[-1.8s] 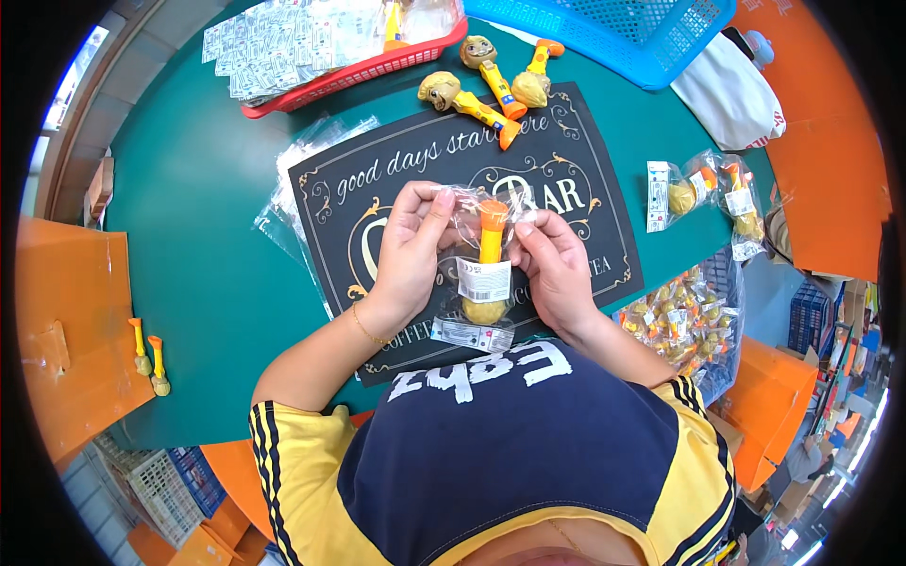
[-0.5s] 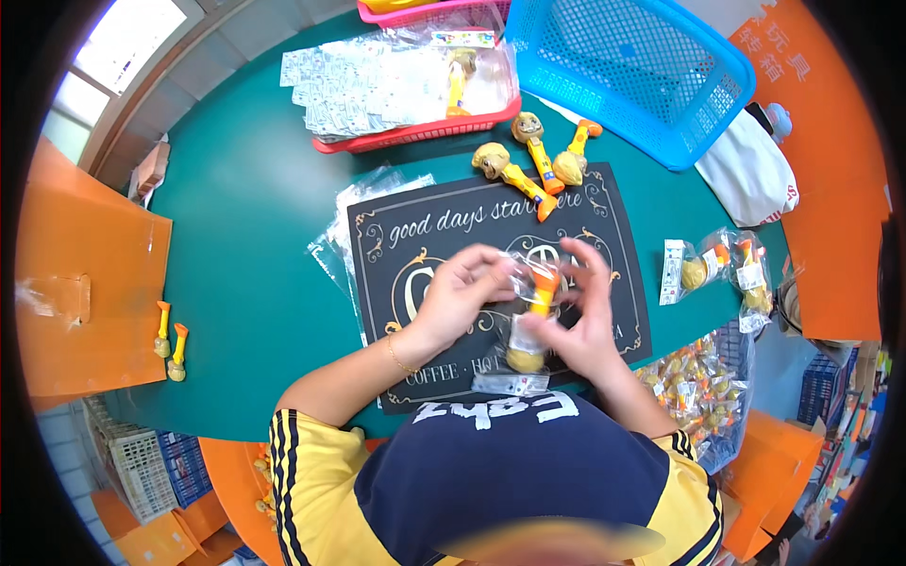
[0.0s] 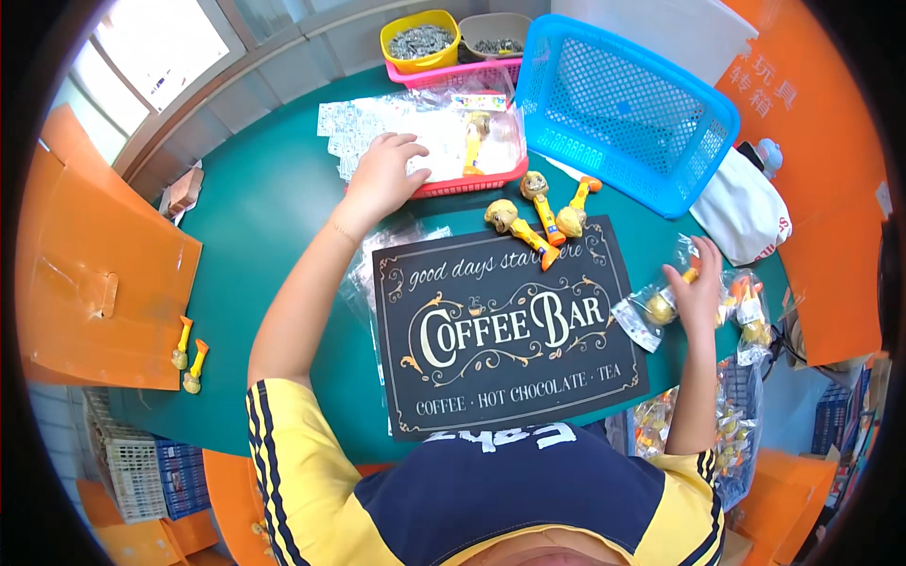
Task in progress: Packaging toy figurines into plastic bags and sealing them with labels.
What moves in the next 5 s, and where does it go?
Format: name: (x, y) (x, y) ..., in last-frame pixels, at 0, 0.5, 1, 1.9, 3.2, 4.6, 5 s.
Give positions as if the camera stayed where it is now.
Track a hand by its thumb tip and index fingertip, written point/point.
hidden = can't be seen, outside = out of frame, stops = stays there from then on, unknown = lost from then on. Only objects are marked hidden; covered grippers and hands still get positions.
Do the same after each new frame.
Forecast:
yellow figurine in labeled bag: (662, 300) (688, 317) (712, 335) stops
yellow toy figurine: (520, 231) (520, 231) (520, 231) (544, 226) (526, 279) (519, 350) (511, 350)
clear plastic bag with label: hidden hidden (418, 143) (474, 339) (478, 350) (468, 357) (453, 370)
left hand: (428, 176)/(427, 153) (443, 164)/(437, 143) (423, 141)/(420, 130) (434, 336)/(435, 316) (505, 347)/(503, 331) (504, 352)/(501, 342) (478, 334)/(468, 320)
right hand: (668, 271)/(692, 240) (686, 279)/(709, 245) (543, 274)/(550, 241) (556, 252)/(547, 243) (543, 300)/(532, 284) (550, 350)/(538, 331) (549, 347)/(541, 328)

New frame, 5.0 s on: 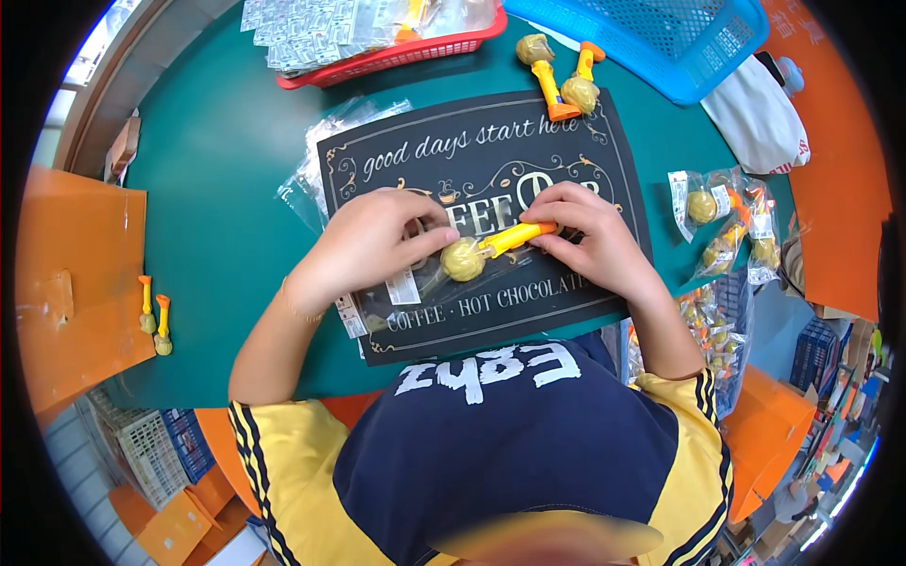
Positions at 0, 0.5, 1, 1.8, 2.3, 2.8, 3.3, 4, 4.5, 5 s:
yellow toy figurine: (494, 246) (485, 234) (465, 240) (456, 259) (454, 263) (450, 272) (449, 275) (454, 279) (457, 283) (467, 276)
clear plastic bag with label: (425, 277) (436, 264) (445, 252) (446, 264) (444, 268) (442, 275) (439, 281) (446, 281) (445, 292) (457, 286)
left hand: (451, 231)/(439, 213) (474, 204)/(474, 206) (465, 185)/(469, 188) (477, 198)/(469, 191) (464, 201)/(454, 201) (488, 180)/(488, 186) (489, 189)/(490, 187) (489, 186)/(489, 191) (484, 197)/(489, 198) (473, 178)/(487, 185)
right hand: (540, 242)/(529, 219) (537, 230)/(531, 207) (514, 240)/(517, 185) (520, 250)/(519, 228) (510, 229)/(513, 224) (517, 233)/(516, 217) (545, 191)/(542, 182) (587, 188)/(580, 180) (500, 198)/(501, 190) (657, 251)/(659, 243)

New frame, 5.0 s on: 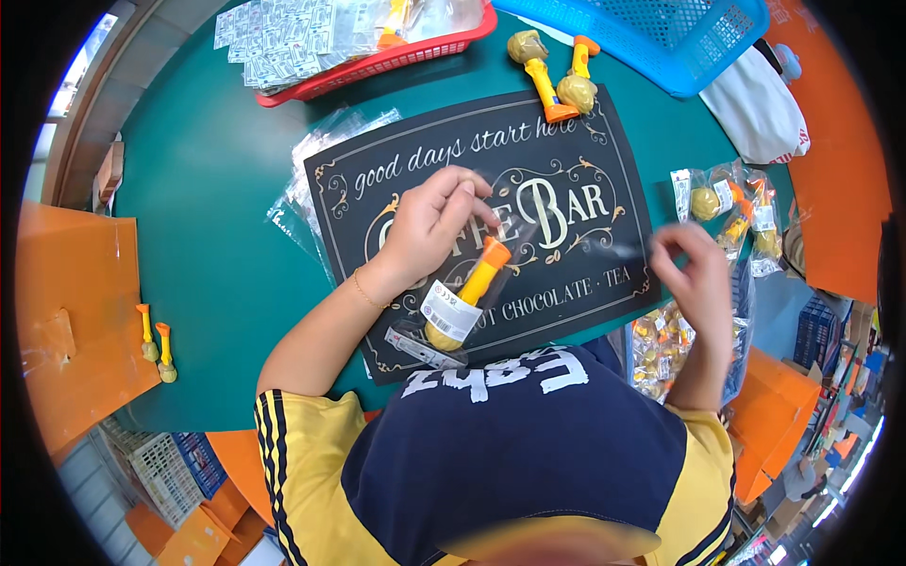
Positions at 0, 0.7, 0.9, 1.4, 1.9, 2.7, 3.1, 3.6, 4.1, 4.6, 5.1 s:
yellow toy figurine: (469, 290) (475, 301) (476, 293) (490, 279) (491, 284) (497, 282) (496, 274) (484, 256) (493, 274) (489, 283) (488, 274)
clear plastic bag with label: (459, 301) (468, 313) (469, 304) (484, 287) (484, 293) (492, 292) (488, 285) (477, 268) (485, 286) stops
left hand: (468, 188)/(483, 194) (475, 198)/(496, 199) (484, 198)/(495, 190) (478, 200)/(484, 197) (498, 216)/(500, 207) (472, 206)/(482, 208) (473, 196)/(480, 200) (469, 189)/(466, 184) (485, 207)/(480, 181) (484, 212)/(490, 185) (471, 190)/(482, 180)
right hand: (659, 251)/(661, 243) (518, 269)/(515, 254) (518, 262)/(515, 255) (540, 246)/(544, 237) (532, 234)/(532, 219) (554, 232)/(546, 235) (551, 236)/(544, 241) (577, 254)/(564, 236) (642, 328)/(643, 297) (528, 250)/(508, 215) (556, 271)/(558, 206)

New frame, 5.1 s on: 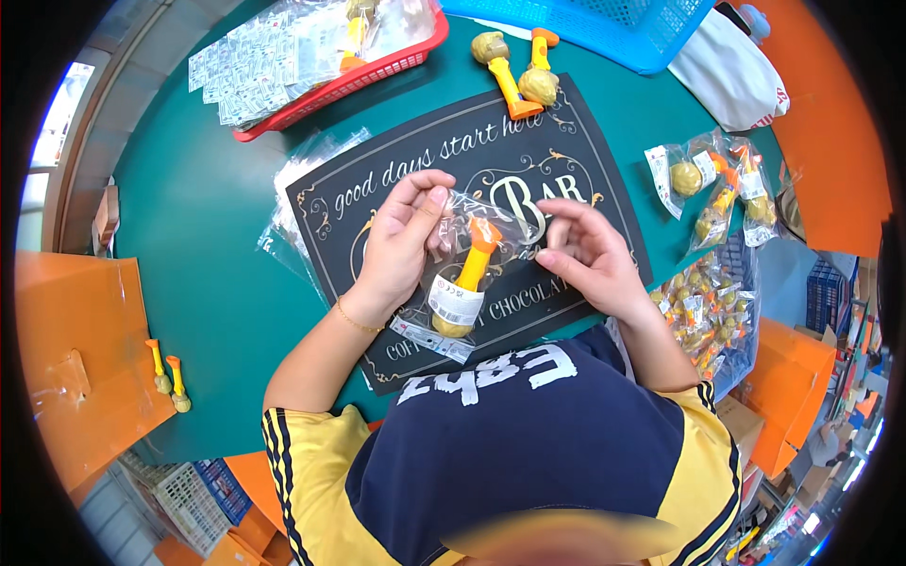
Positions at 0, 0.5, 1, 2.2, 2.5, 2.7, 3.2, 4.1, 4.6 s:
yellow toy figurine: (467, 277) (561, 205) (687, 186) stops
clear plastic bag with label: (459, 290) (547, 209) (675, 180) stops
yellow toy figurine: (501, 74) (501, 74) (501, 74) (501, 65) (455, 86) (461, 156) (477, 161) (475, 174) (555, 222)
clear plastic bag with label: hidden hidden hidden (432, 264) (436, 264) (444, 271) (457, 266) (449, 278) (448, 277)
left hand: (445, 197)/(456, 185) (434, 197)/(429, 170) (299, 74)/(285, 42) (382, 345)/(362, 321) (455, 264)/(430, 238) (477, 257)/(454, 231) (477, 246)/(454, 227) (464, 246)/(458, 241) (467, 250)/(461, 245)
right hand: (539, 267)/(534, 202) (577, 175)/(584, 132) (707, 170)/(727, 138) (502, 86)/(526, 68) (483, 108)/(493, 96) (485, 160)/(462, 183) (492, 164)/(470, 186) (496, 178)/(475, 199) (576, 226)/(575, 212)

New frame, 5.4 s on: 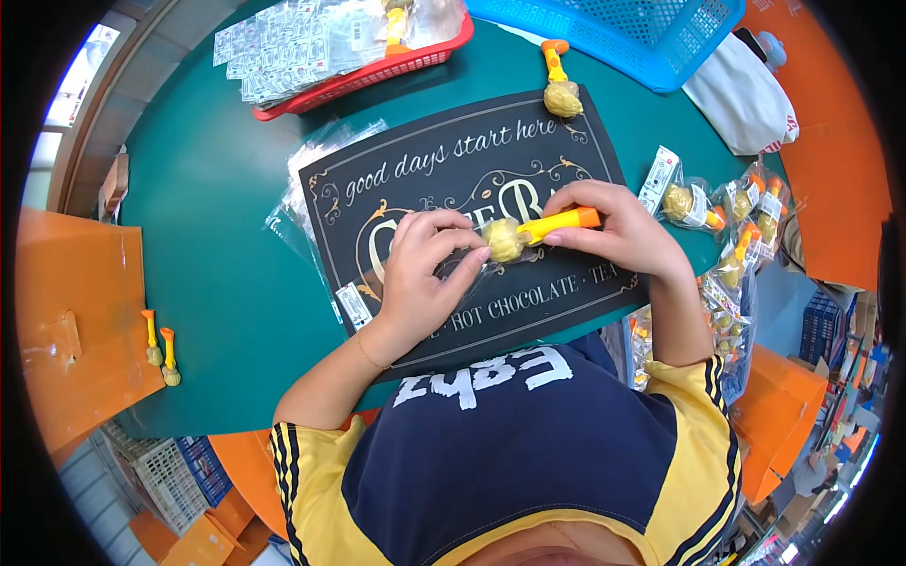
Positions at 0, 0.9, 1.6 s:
yellow toy figurine: (534, 232) (540, 236) (494, 249)
right hand: (555, 241)/(555, 216) (559, 244)/(558, 227) (541, 251)/(525, 216)

